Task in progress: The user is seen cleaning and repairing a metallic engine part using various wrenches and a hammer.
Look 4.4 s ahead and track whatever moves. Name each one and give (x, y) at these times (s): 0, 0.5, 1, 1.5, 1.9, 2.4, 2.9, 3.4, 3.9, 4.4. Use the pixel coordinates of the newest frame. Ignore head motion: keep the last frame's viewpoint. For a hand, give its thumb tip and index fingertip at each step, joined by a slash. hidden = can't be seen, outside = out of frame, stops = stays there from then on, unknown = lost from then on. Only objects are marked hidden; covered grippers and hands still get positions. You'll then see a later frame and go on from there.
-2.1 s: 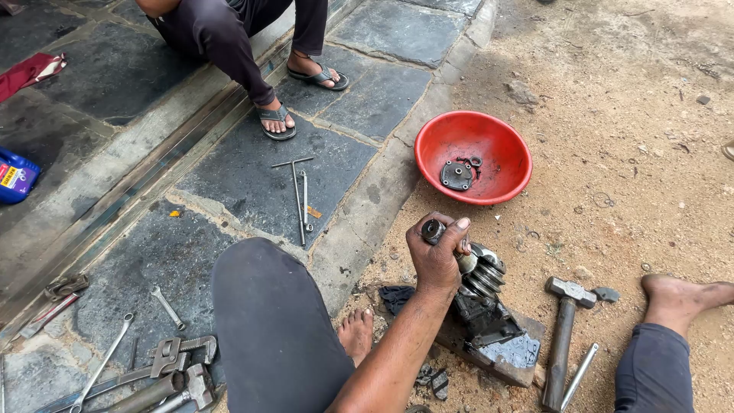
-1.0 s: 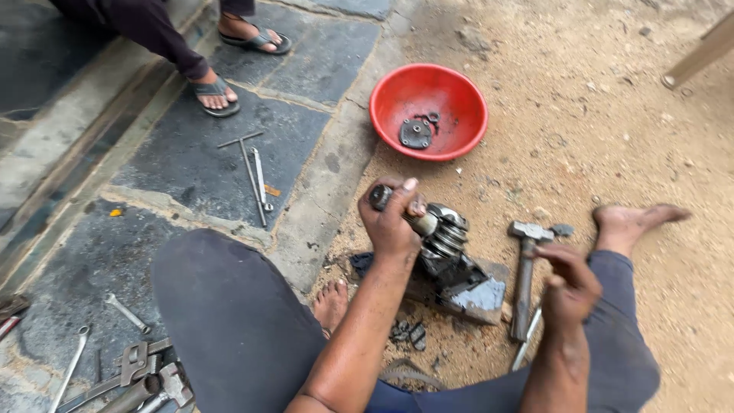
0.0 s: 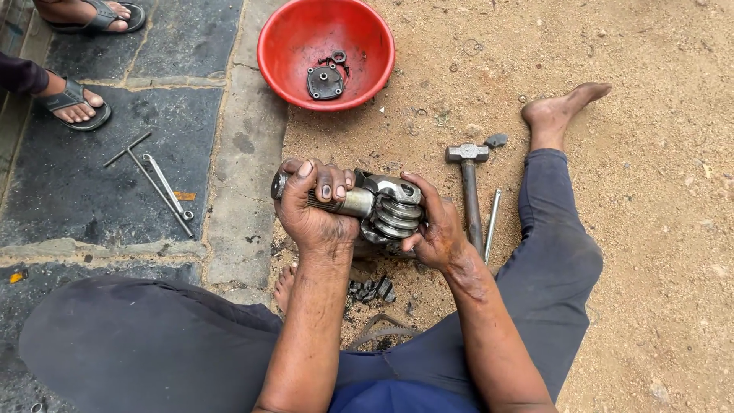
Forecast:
splined steel sector shaft with roller: (358, 202) (355, 202) (356, 202) (358, 202) (358, 203) (361, 206) (364, 207) (363, 208) (365, 210) (436, 228)
left hand: (307, 165)/(303, 175) (304, 168)/(300, 174) (309, 167)/(305, 177) (309, 168)/(305, 173) (309, 168)/(305, 177) (317, 171)/(310, 180) (323, 174)/(320, 184) (333, 175)/(329, 186) (346, 167)/(340, 181) (451, 180)/(433, 188)
right hand: (399, 248)/(407, 172) (407, 246)/(405, 176) (391, 257)/(402, 177) (395, 249)/(406, 175) (392, 259)/(405, 177) (394, 259)/(405, 179) (393, 261)/(405, 182) (389, 257)/(401, 183) (395, 256)/(399, 188) (444, 256)/(434, 245)

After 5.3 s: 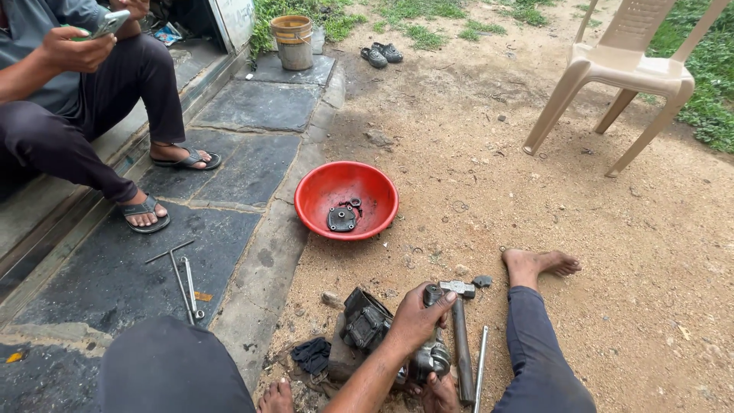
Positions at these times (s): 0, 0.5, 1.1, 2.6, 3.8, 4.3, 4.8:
splined steel sector shaft with roller: (431, 340) (437, 349) (433, 349) (413, 380) (419, 341) (428, 358) (403, 385)
left hand: (454, 297)/(446, 304) (459, 299)/(456, 309) (438, 300)/(446, 314) (428, 344)/(432, 345) (418, 295)/(423, 312) (474, 320)/(464, 338) (414, 366)/(409, 341)

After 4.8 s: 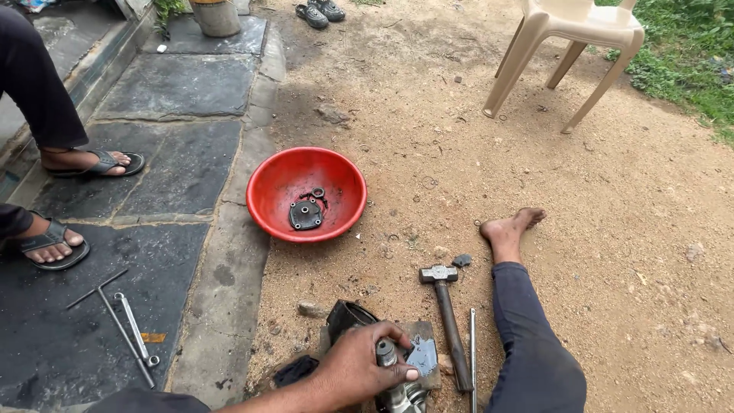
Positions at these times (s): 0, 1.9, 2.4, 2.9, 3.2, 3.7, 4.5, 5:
splined steel sector shaft with roller: (397, 384) (326, 377) (326, 396) (341, 407) (346, 408) (318, 400) (359, 348) (348, 362)
left hand: (414, 377)/(403, 347) (343, 337)/(332, 343) (342, 362)/(330, 370) (361, 373)/(349, 379) (376, 359)/(369, 369) (349, 347)/(341, 352) (355, 292)/(348, 309) (298, 326)/(306, 338)

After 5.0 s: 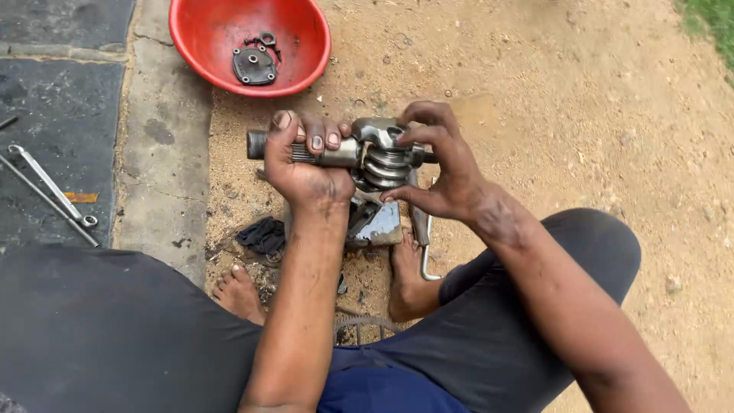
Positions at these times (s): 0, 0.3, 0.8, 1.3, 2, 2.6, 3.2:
splined steel sector shaft with roller: (342, 151) (338, 132) (339, 132) (344, 140) (351, 156) (339, 146) (337, 142)
left hand: (284, 114)/(293, 130) (287, 116)/(293, 127) (294, 116)/(297, 124) (296, 126)/(298, 130) (299, 140)/(308, 153) (280, 132)/(289, 145) (293, 128)/(293, 136)
right hand: (385, 202)/(395, 130) (390, 174)/(392, 124) (405, 162)/(407, 125) (403, 174)/(407, 134) (383, 186)/(377, 170) (405, 175)/(400, 133) (391, 173)/(386, 138)

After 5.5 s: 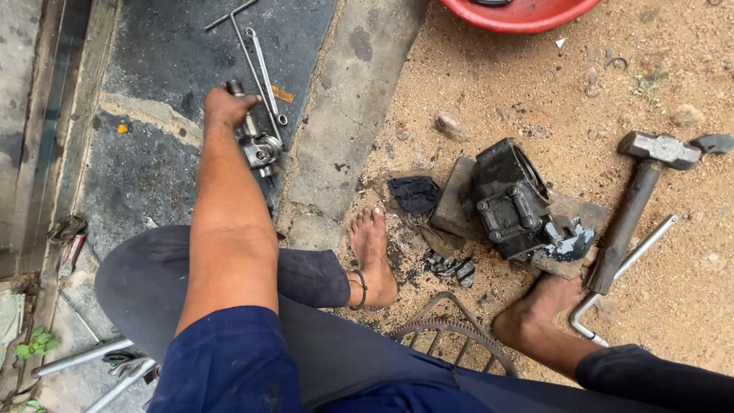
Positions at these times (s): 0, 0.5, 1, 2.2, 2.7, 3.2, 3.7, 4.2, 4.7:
splined steel sector shaft with roller: (252, 132) (226, 142) (237, 130) stops
small combination wrench: hidden hidden hidden (133, 248) (163, 235) (405, 203) (548, 272) (531, 277) (577, 254)
left hand: (258, 101)/(242, 100) (233, 123)/(221, 120) (411, 167)/(403, 158) (147, 260)/(141, 264) (177, 253)/(168, 254) (397, 198)/(403, 176) (537, 218)/(544, 208) (525, 223)/(535, 212) (525, 224)/(548, 212)

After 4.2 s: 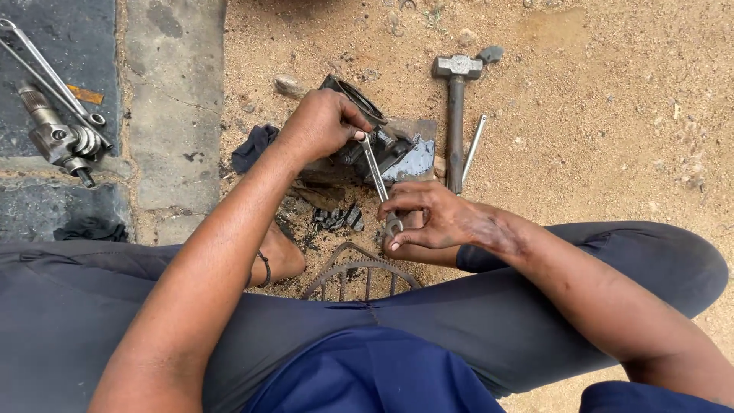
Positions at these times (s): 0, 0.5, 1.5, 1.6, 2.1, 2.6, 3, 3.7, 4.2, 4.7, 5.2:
small combination wrench: (377, 179) (405, 149) (409, 161) (398, 172) (400, 165) (400, 113) (354, 180) (397, 153) (388, 145) (342, 180) (394, 133)
left hand: (364, 140)/(370, 128) (368, 144)/(381, 126) (369, 140)/(371, 133) (367, 140)/(370, 132) (362, 134)/(372, 127) (358, 122)/(365, 116) (352, 126)/(362, 123) (356, 137)/(369, 133) (353, 125)/(364, 120) (353, 133)/(363, 127) (355, 137)/(366, 128)
right hand: (394, 255)/(381, 216) (444, 179)/(423, 159) (426, 198)/(428, 183) (410, 231)/(406, 210) (417, 212)/(412, 207) (440, 112)/(438, 116) (360, 235)/(347, 222) (426, 169)/(419, 173) (412, 184)/(414, 179) (344, 238)/(326, 214) (428, 137)/(422, 147)

